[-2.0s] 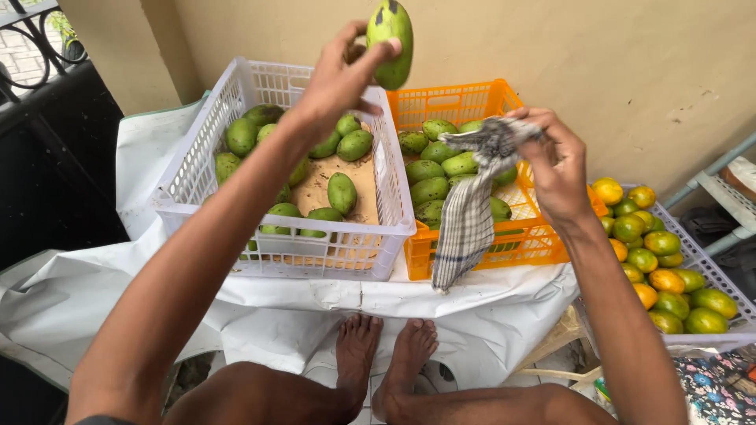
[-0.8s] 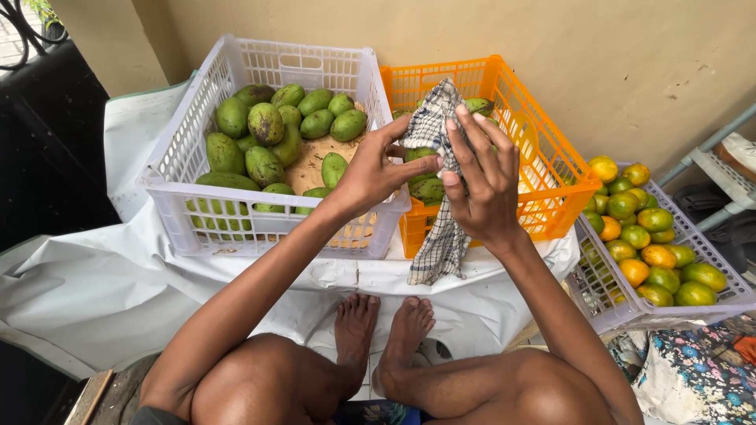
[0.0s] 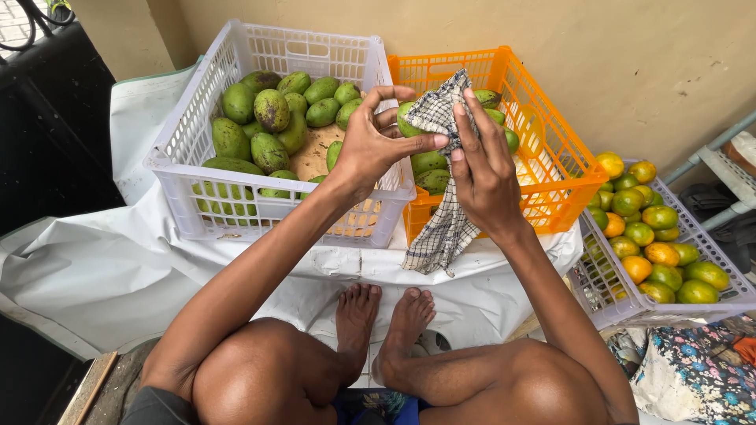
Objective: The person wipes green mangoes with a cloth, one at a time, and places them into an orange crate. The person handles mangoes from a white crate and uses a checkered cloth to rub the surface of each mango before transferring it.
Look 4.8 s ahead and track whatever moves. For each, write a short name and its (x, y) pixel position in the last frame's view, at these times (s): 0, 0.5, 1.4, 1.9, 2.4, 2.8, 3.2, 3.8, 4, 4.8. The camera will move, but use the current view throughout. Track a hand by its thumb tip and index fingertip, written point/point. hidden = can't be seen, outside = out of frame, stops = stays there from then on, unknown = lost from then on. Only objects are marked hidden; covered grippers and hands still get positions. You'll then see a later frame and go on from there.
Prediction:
green mango with dark blemishes: (423, 120) (424, 116) (456, 132) (442, 122) (435, 125) (418, 107) (450, 110) (447, 109) (450, 122) (435, 142)
left hand: (444, 145)/(414, 95) (436, 130)/(414, 98) (463, 153)/(457, 105) (446, 141)/(432, 95) (444, 135)/(428, 94) (435, 118)/(408, 77) (461, 139)/(452, 90) (449, 127)/(442, 78) (452, 135)/(448, 85) (453, 159)/(441, 111)
right hand: (462, 150)/(455, 100) (448, 145)/(457, 94) (487, 156)/(496, 91) (467, 139)/(463, 75) (469, 134)/(465, 83) (448, 138)/(456, 86) (476, 140)/(486, 91) (466, 150)/(476, 84) (485, 134)/(476, 96) (474, 130)/(456, 95)

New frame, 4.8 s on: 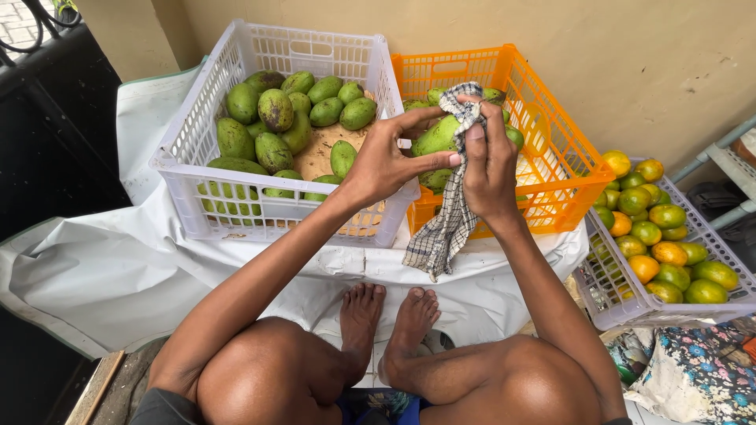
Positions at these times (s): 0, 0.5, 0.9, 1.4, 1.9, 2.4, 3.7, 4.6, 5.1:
green mango with dark blemishes: (439, 139) (443, 135) (420, 122) (448, 121) (431, 103) (449, 126) stops
left hand: (458, 156)/(445, 108) (462, 155)/(451, 107) (435, 115)/(427, 103) (453, 132)/(443, 88) (424, 104)/(418, 93) (450, 140)/(440, 105) (450, 152)/(451, 103) (453, 147)/(457, 101) (454, 147)/(447, 107)
right hand: (478, 127)/(460, 92) (501, 120)/(472, 129) (441, 138)/(453, 89) (498, 118)/(474, 112) (462, 120)/(481, 93) (495, 121)/(471, 99) (478, 139)/(467, 104) (494, 130)/(471, 120) (505, 114)/(488, 144)

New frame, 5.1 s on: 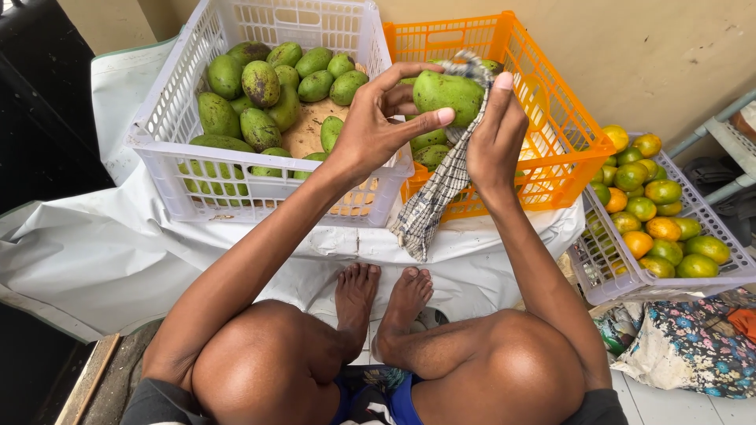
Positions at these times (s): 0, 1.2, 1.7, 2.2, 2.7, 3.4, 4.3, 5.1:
green mango with dark blemishes: (448, 98) (440, 118) (427, 79) (450, 111) (409, 60) (438, 79) (428, 65) (442, 122)
checkered cloth: (452, 166) (444, 149) (442, 146) (453, 170) (438, 139) (448, 154) (437, 142) (438, 159)
left hand: (451, 118)/(444, 74) (449, 151)/(443, 99) (442, 110)/(424, 46) (453, 149)/(436, 79) (429, 89)/(398, 34) (447, 118)/(426, 67) (436, 104)/(416, 47) (447, 150)/(444, 93)
right hand: (505, 83)/(486, 116) (463, 104)/(456, 59) (458, 99)/(459, 47) (485, 83)/(450, 60) (442, 104)/(446, 50) (476, 88)/(464, 49) (444, 113)/(463, 42) (475, 115)/(442, 78)

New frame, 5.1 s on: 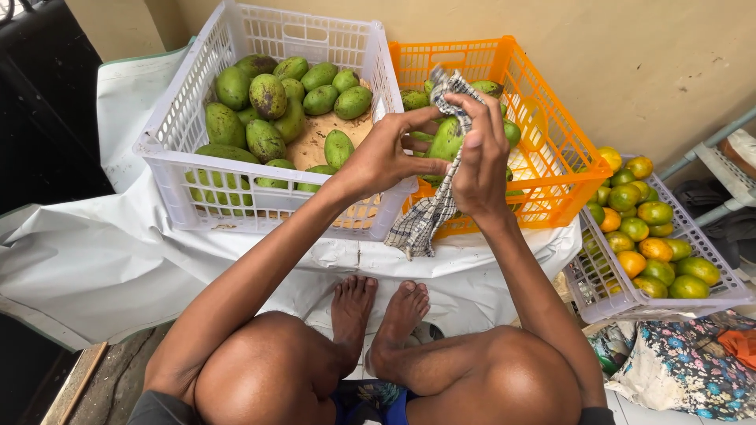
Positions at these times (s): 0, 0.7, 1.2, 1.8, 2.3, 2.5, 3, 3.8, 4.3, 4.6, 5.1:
green mango with dark blemishes: (446, 142) (415, 72) (453, 127) (448, 129) (444, 129) (443, 129) (435, 130) (439, 123) (437, 104) (435, 121) (430, 104)
checkered cloth: (443, 177) (431, 146) (453, 177) (446, 173) (433, 145) (444, 168) (442, 155) (438, 169) (441, 166) (437, 158) (443, 155)
left hand: (451, 168)/(448, 113) (424, 105)/(412, 75) (460, 162)/(454, 95) (446, 165)/(453, 106) (425, 139)/(426, 73) (440, 161)/(446, 104) (447, 160)/(434, 87) (445, 157)/(436, 96) (444, 139)/(428, 78) (441, 155)/(444, 96) (442, 136)/(420, 73)
right hand: (481, 137)/(448, 100) (438, 139)/(440, 84) (485, 107)/(470, 79) (481, 112)/(459, 89) (443, 126)/(436, 80) (467, 114)/(450, 88) (463, 132)/(441, 89) (462, 131)/(450, 82) (472, 113)/(458, 89) (456, 122)/(451, 78) (469, 117)/(462, 70)

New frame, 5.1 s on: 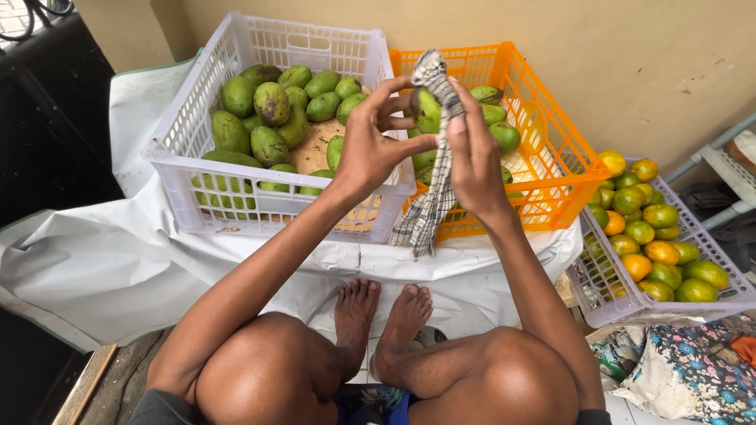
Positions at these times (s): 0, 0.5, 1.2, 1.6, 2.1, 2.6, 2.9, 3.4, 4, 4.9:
green mango with dark blemishes: (426, 110) (439, 155) (447, 132) (427, 108) (441, 127) (459, 140) (456, 131) (452, 117) stops
checkered cloth: (439, 159) (445, 178) (455, 185) (442, 164) (447, 188) (448, 184) (436, 149) (454, 167) (448, 179) (449, 180)
left hand: (438, 140)/(416, 80) (440, 179)/(447, 119) (457, 165)/(442, 113) (437, 125)/(406, 103) (447, 142)/(437, 109) (449, 140)/(437, 137) (438, 140)/(446, 103) (454, 155)/(438, 111) (455, 161)/(436, 106) (449, 147)/(448, 94)
right hand: (464, 121)/(457, 76) (459, 115)/(431, 139) (490, 109)/(464, 135) (464, 129)/(477, 85) (508, 124)/(467, 111) (503, 123)/(478, 101) (444, 132)/(444, 87) (491, 111)/(455, 114) (487, 105)/(478, 149) (492, 99)/(451, 112)

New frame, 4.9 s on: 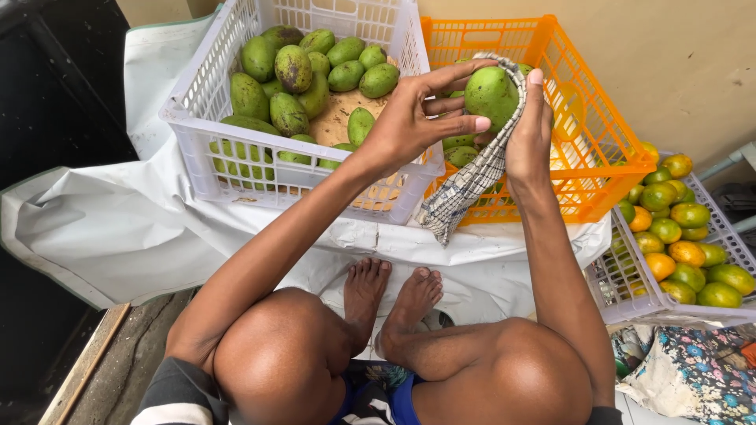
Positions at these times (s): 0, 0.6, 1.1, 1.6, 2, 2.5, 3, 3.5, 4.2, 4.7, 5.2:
green mango with dark blemishes: (491, 98) (496, 99) (506, 104) (487, 64) (473, 80) (496, 120) (468, 67) (491, 97) (487, 84) (485, 109) (448, 63)
checkered cloth: (482, 162) (487, 155) (491, 173) (487, 145) (471, 133) (489, 154) (469, 133) (480, 162) (485, 152) (484, 153) (462, 125)
left hand: (489, 126)/(493, 66) (494, 132)/(499, 69) (505, 131)/(513, 65) (488, 90)/(474, 30) (481, 111)/(477, 54) (491, 149)/(503, 93) (472, 99)/(459, 49) (493, 118)/(494, 69) (491, 115)/(467, 81) (488, 139)/(473, 82) (464, 93)/(447, 43)
right hand: (542, 74)/(491, 88) (544, 86)/(512, 119) (541, 71)/(514, 90) (533, 86)/(500, 78) (490, 108)/(505, 53) (535, 78)/(501, 85) (491, 101)/(495, 46) (541, 74)/(489, 112) (535, 89)/(513, 71) (527, 86)/(509, 43) (470, 111)/(470, 52)

